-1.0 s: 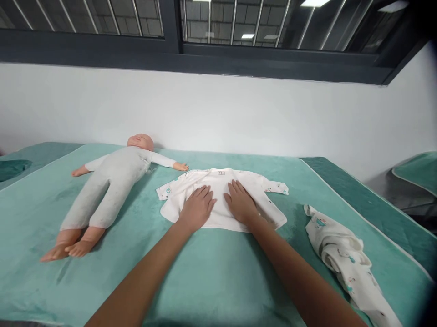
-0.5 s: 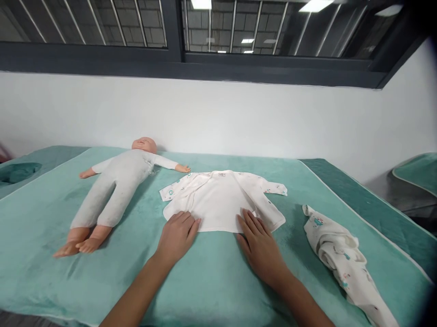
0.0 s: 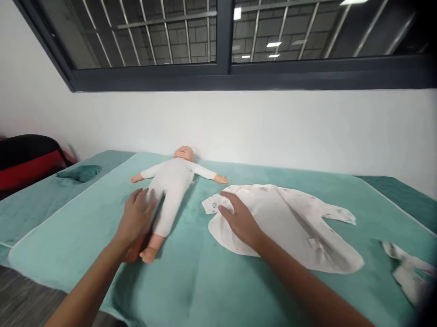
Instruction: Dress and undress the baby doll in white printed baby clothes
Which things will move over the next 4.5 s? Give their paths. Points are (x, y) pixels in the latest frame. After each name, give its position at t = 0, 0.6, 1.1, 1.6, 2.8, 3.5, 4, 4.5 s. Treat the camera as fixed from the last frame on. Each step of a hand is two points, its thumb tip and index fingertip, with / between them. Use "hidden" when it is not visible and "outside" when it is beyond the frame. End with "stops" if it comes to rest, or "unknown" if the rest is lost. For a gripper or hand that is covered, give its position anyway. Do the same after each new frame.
baby doll: (172, 182) (174, 183) (259, 204) (278, 213) (290, 219) (289, 218) (282, 212) (267, 210)
white printed baby shirt: (280, 223) (280, 223) (280, 223) (280, 223) (250, 217) (251, 215) (250, 215) (278, 218)
left hand: (156, 200)/(150, 190) (162, 182)/(169, 186) (256, 215)/(248, 201) (266, 221)/(264, 212) (241, 180)/(238, 184) (254, 185)/(252, 189) (256, 186)/(254, 190) (263, 175)/(260, 178)
right hand: (222, 205)/(221, 193) (181, 158)/(186, 160) (256, 163)/(250, 160) (251, 189)/(250, 177) (242, 192)/(246, 190) (281, 182)/(276, 176) (314, 198)/(309, 196) (289, 198)/(289, 185)

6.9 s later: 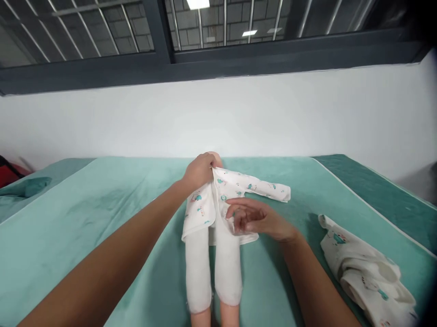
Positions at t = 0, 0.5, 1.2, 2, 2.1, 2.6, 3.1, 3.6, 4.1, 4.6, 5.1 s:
baby doll: hidden (212, 210) (212, 210) (212, 210) (212, 210) (212, 210) (212, 210) (208, 193) (203, 198) stops
white printed baby shirt: (218, 200) (214, 202) (214, 203) (212, 203) (212, 202) (212, 203) (213, 204) (208, 184) (203, 187) stops
white printed baby pants: (365, 272) (365, 272) (365, 272) (365, 272) (365, 272) (365, 272) (365, 272) (365, 272) (365, 272) (375, 263) (202, 290)
right hand: (247, 227)/(230, 202) (251, 200)/(251, 202) (241, 218)/(242, 211) (228, 251)/(223, 251) (232, 243)/(229, 244) (210, 175)/(213, 178) (237, 193)/(239, 202) (232, 181)/(231, 177) (238, 218)/(238, 211) (374, 287)/(361, 261) (216, 262)/(211, 212)

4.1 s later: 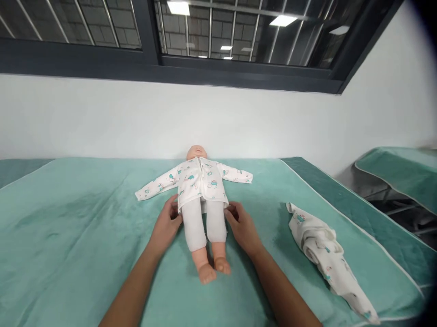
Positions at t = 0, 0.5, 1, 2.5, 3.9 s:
white printed baby pants: (324, 250) (327, 235) (205, 284) outside (190, 299)
left hand: (184, 213)/(180, 197) (175, 215)/(176, 208) (208, 266)/(210, 223) (132, 205)/(118, 161) (190, 273)/(203, 232)
right hand: (227, 211)/(226, 206) (325, 249)/(316, 232) (224, 231)/(213, 199) (187, 204)/(178, 211) (205, 206)/(195, 202)

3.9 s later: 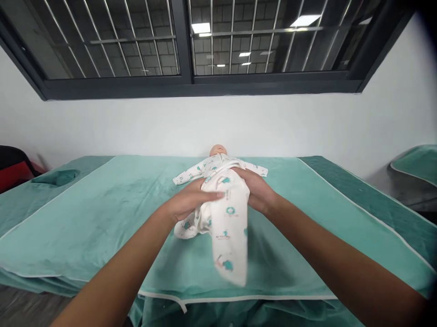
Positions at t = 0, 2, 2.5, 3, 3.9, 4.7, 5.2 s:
white printed baby pants: (222, 213) (240, 221) (240, 205) (241, 190) (227, 181) (231, 185) (232, 188)
left hand: (223, 197)/(228, 186) (247, 209)/(247, 202) (242, 189)/(241, 187) (236, 180)/(239, 176) (229, 178)/(229, 179) (230, 168)/(227, 168) (228, 171)/(228, 170)

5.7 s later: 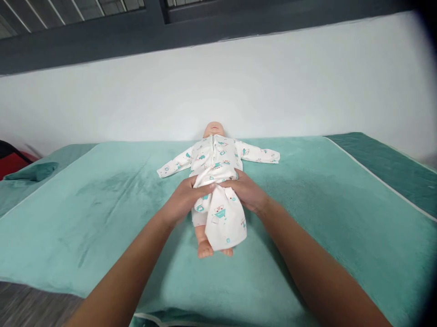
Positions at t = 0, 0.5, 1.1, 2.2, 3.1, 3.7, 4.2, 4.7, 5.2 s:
white printed baby shirt: (216, 153) (216, 153) (216, 153) (216, 153) (216, 153) (213, 156) (216, 167) (215, 158) (215, 158)
white printed baby pants: (221, 205) (216, 208) (219, 249) (198, 237) (206, 212) (210, 215) (210, 215) (212, 219) (212, 200)
left hand: (216, 187)/(218, 180) (217, 193)/(217, 184) (204, 252)/(199, 228) (182, 223)/(182, 217) (173, 189)/(181, 192) (207, 175)/(207, 174) (165, 182)/(164, 184) (188, 209)/(189, 208) (190, 163)/(187, 166)
right hand: (217, 187)/(211, 174) (215, 185)/(208, 175) (208, 229)/(213, 222) unknown

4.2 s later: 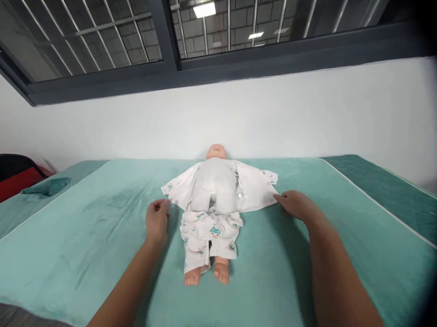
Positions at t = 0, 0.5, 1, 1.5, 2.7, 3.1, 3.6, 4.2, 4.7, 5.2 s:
white printed baby pants: (210, 236) (212, 240) (213, 220) (217, 218) (213, 215) (211, 216) (214, 216) (214, 219) (215, 214) (214, 214)
left hand: (170, 200)/(168, 202) (190, 228)/(191, 227) (194, 183)/(191, 185) (197, 182)/(197, 187) (196, 182)/(198, 181) (192, 185)/(193, 183) (195, 182)/(195, 180) (195, 178)/(193, 181) (197, 168)/(198, 170) (200, 167)/(198, 173)
right hand: (272, 195)/(281, 205) (232, 227)/(235, 220) (233, 184)/(234, 185) (229, 175)/(235, 183) (224, 180)/(227, 181) (227, 183)/(226, 179) (229, 182)/(229, 180) (228, 178)/(230, 176) (229, 168)/(231, 174) (221, 170)/(225, 172)

